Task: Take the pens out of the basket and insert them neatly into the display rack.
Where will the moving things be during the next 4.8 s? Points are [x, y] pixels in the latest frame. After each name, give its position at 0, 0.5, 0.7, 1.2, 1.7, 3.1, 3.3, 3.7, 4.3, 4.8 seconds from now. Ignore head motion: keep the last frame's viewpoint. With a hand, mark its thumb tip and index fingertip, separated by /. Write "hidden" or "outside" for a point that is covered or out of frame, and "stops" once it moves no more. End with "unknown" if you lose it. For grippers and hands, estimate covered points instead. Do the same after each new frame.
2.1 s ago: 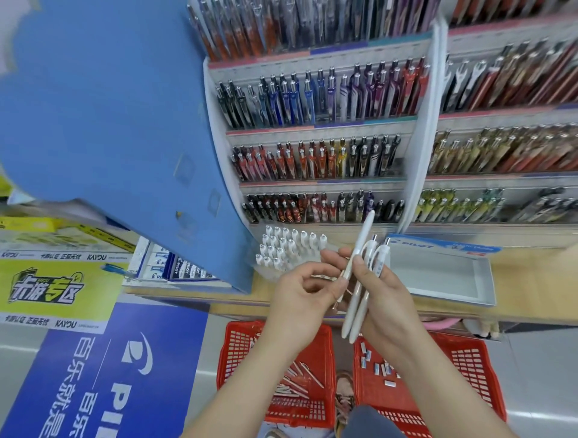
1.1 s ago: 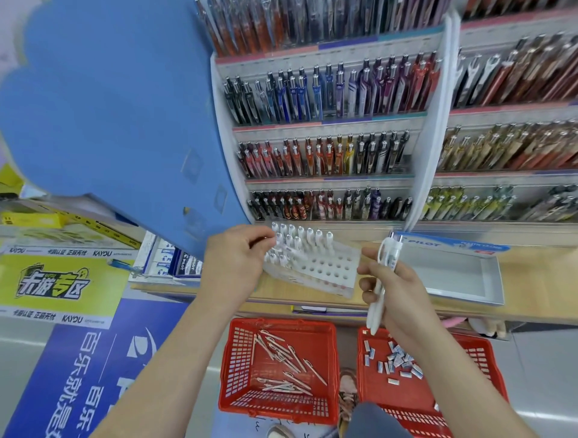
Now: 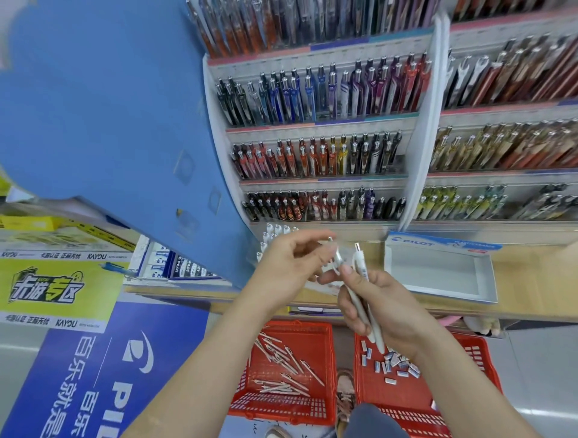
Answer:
white pen: [349, 284] [300, 255] [280, 257] [285, 256] [288, 261] hidden hidden hidden hidden hidden
bunch of white pens: [367, 294] [376, 292] [378, 286] [372, 289] [371, 291] [296, 244] [299, 242] [301, 241] hidden hidden
left hand: [332, 248]/[338, 240] [269, 236]/[269, 228] [268, 240]/[269, 241] [287, 248]/[283, 246] [293, 256]/[290, 256] [300, 231]/[298, 234] [305, 236]/[301, 235] [309, 236]/[300, 236] [218, 313]/[228, 301] [174, 425]/[184, 414]
right hand: [339, 265]/[318, 283] [342, 272]/[342, 285] [346, 273]/[356, 286] [342, 276]/[354, 286] [343, 275]/[352, 284] [340, 282]/[349, 268] [339, 281]/[349, 268] [340, 282]/[349, 268] [307, 294]/[304, 293] [256, 375]/[245, 373]

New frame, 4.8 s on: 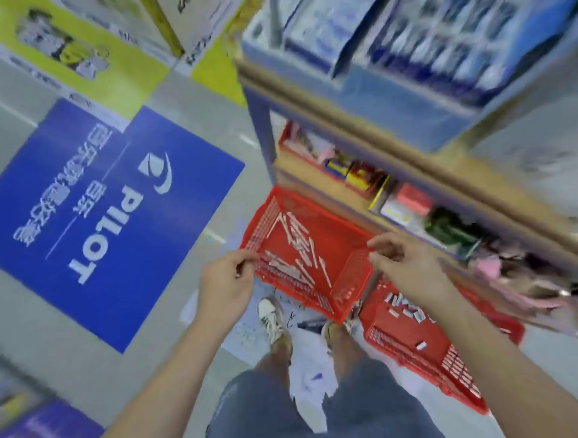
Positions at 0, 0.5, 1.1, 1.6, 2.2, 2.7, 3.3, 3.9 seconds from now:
white pen: hidden hidden [292, 235] [288, 243] [264, 238] [377, 250] hidden outside
bunch of white pens: hidden [309, 251] [305, 253] [309, 260] [294, 238] [533, 307] outside outside
white pen: hidden hidden hidden hidden [283, 230] [448, 238] outside outside
left hand: [247, 261]/[262, 256] [281, 249]/[282, 251] [296, 235]/[287, 233] [289, 245]/[289, 245] [252, 221]/[252, 224] [336, 210]/[366, 200] unknown
right hand: [370, 259]/[366, 251] [313, 264]/[317, 259] [302, 260]/[307, 258] [306, 257]/[304, 260] [284, 248]/[282, 250] [437, 279]/[424, 283] outside outside

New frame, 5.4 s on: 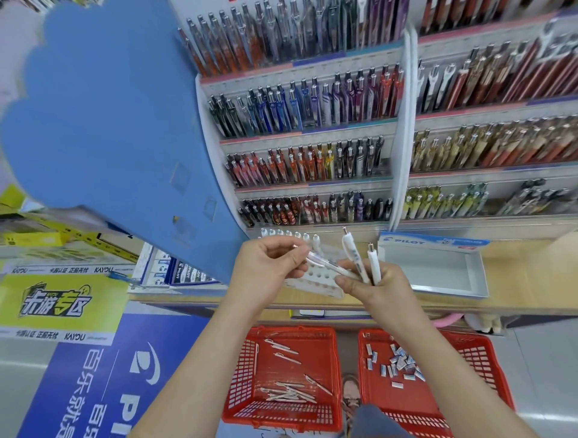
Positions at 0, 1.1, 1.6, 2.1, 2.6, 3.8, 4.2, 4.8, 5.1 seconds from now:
bunch of white pens: [368, 268] [383, 285] [376, 292] [381, 285] [384, 279] [313, 261] [282, 265] [285, 261] [287, 264]
white pen: [327, 265] [305, 249] hidden hidden hidden hidden hidden hidden hidden
white pen: [356, 257] [360, 256] [340, 268] [308, 241] [320, 242] hidden hidden hidden hidden
left hand: [306, 249]/[308, 246] [306, 244]/[306, 244] [320, 233]/[324, 227] [295, 224]/[299, 223] [326, 234]/[322, 232] [296, 244]/[297, 240] [278, 254]/[279, 256] [282, 252]/[280, 249] [288, 260]/[286, 260]
right hand: [336, 276]/[334, 268] [361, 266]/[347, 263] [346, 268]/[326, 277] [372, 261]/[358, 256] [377, 264]/[366, 262] [343, 265]/[340, 262] [327, 282]/[342, 269] [328, 280]/[340, 270] [332, 278]/[341, 270]

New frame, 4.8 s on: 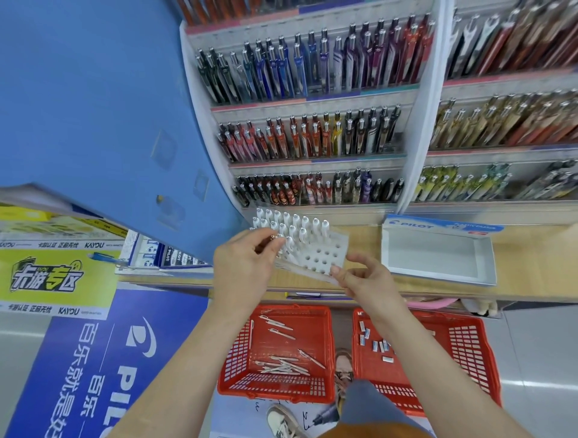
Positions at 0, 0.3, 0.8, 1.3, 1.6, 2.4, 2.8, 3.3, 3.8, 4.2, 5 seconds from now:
white pen: hidden hidden hidden hidden hidden [270, 360] [274, 351] [240, 349] [188, 376] [109, 418] [220, 289]
bunch of white pens: hidden hidden hidden hidden hidden [274, 323] [289, 332] [261, 345] [198, 353] [144, 359] [324, 259]
left hand: [281, 236]/[279, 233] [288, 245]/[286, 244] [288, 244]/[281, 238] [165, 357]/[175, 344] [164, 418]/[171, 405] [281, 369]/[285, 353] [273, 352]/[273, 350] [244, 354]/[247, 351] [186, 377]/[192, 376] [110, 434]/[112, 404] [160, 286]/[152, 280]
right hand: [330, 266]/[343, 254] [334, 263]/[344, 254] [348, 256]/[351, 249] [272, 332]/[260, 333] [258, 381]/[243, 381] [282, 338]/[279, 320] [292, 334]/[293, 332] [255, 351]/[260, 354] [188, 366]/[194, 371] [123, 382]/[126, 397] [289, 280]/[287, 283]

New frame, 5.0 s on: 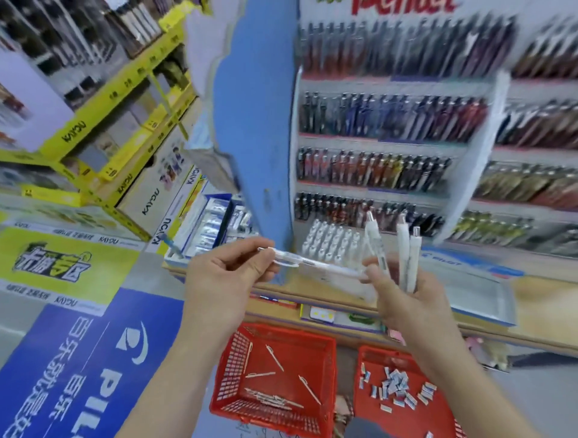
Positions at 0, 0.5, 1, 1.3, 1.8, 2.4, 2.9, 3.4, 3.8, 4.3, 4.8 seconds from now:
white pen: [316, 265] [345, 246] [349, 255] [351, 251] [351, 250] hidden hidden hidden hidden hidden hidden
bunch of white pens: [400, 256] [403, 267] [403, 270] [403, 271] [403, 270] [427, 271] [430, 281] [434, 283] [429, 286] [427, 283] [423, 292]
white pen: [377, 246] [395, 263] [395, 265] [395, 266] [395, 265] [398, 255] [378, 232] [381, 246] [382, 243] hidden hidden
white pen: hidden hidden hidden hidden hidden [418, 255] [425, 268] [426, 269] [419, 269] [415, 269] [387, 267]
left hand: [270, 253]/[274, 244] [341, 235]/[341, 233] [351, 244]/[349, 241] [351, 242]/[349, 240] [358, 242]/[353, 242] [381, 230]/[386, 222] [354, 208]/[358, 204] [387, 234]/[385, 234] [392, 240]/[386, 239] [393, 223]/[396, 237] [367, 240]/[370, 239]
right hand: [369, 268]/[364, 272] [373, 278]/[388, 280] [372, 280]/[388, 282] [372, 280]/[387, 281] [375, 277]/[387, 282] [402, 270]/[386, 267] [420, 260]/[406, 260] [422, 270]/[414, 266] [414, 273]/[405, 269] [415, 268]/[396, 267] [401, 274]/[389, 290]

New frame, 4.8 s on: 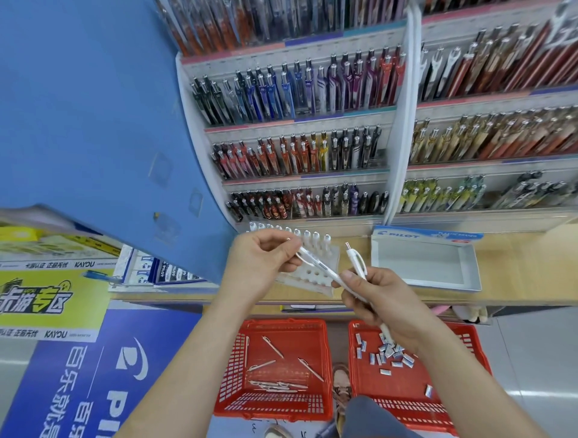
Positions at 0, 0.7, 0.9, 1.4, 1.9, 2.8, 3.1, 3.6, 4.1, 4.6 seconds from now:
bunch of white pens: [368, 287] [369, 269] [366, 266] [358, 266] [317, 263] [289, 264] [285, 264] hidden hidden hidden
white pen: [323, 268] [301, 243] [300, 242] hidden hidden hidden hidden hidden hidden hidden
left hand: [297, 242]/[299, 241] [304, 232]/[299, 234] [307, 237]/[303, 238] [308, 235]/[304, 235] [298, 246]/[300, 241] [291, 257]/[288, 255] [294, 256]/[287, 255] [204, 319]/[215, 308] [182, 428]/[189, 419] [259, 381]/[265, 364]
right hand: [340, 273]/[333, 290] [366, 265]/[353, 259] [364, 265]/[352, 260] [356, 266]/[345, 263] [335, 276]/[327, 268] [324, 277]/[336, 263] [324, 278]/[336, 265] [288, 307]/[287, 310] [260, 391]/[252, 387] [298, 384]/[307, 359]

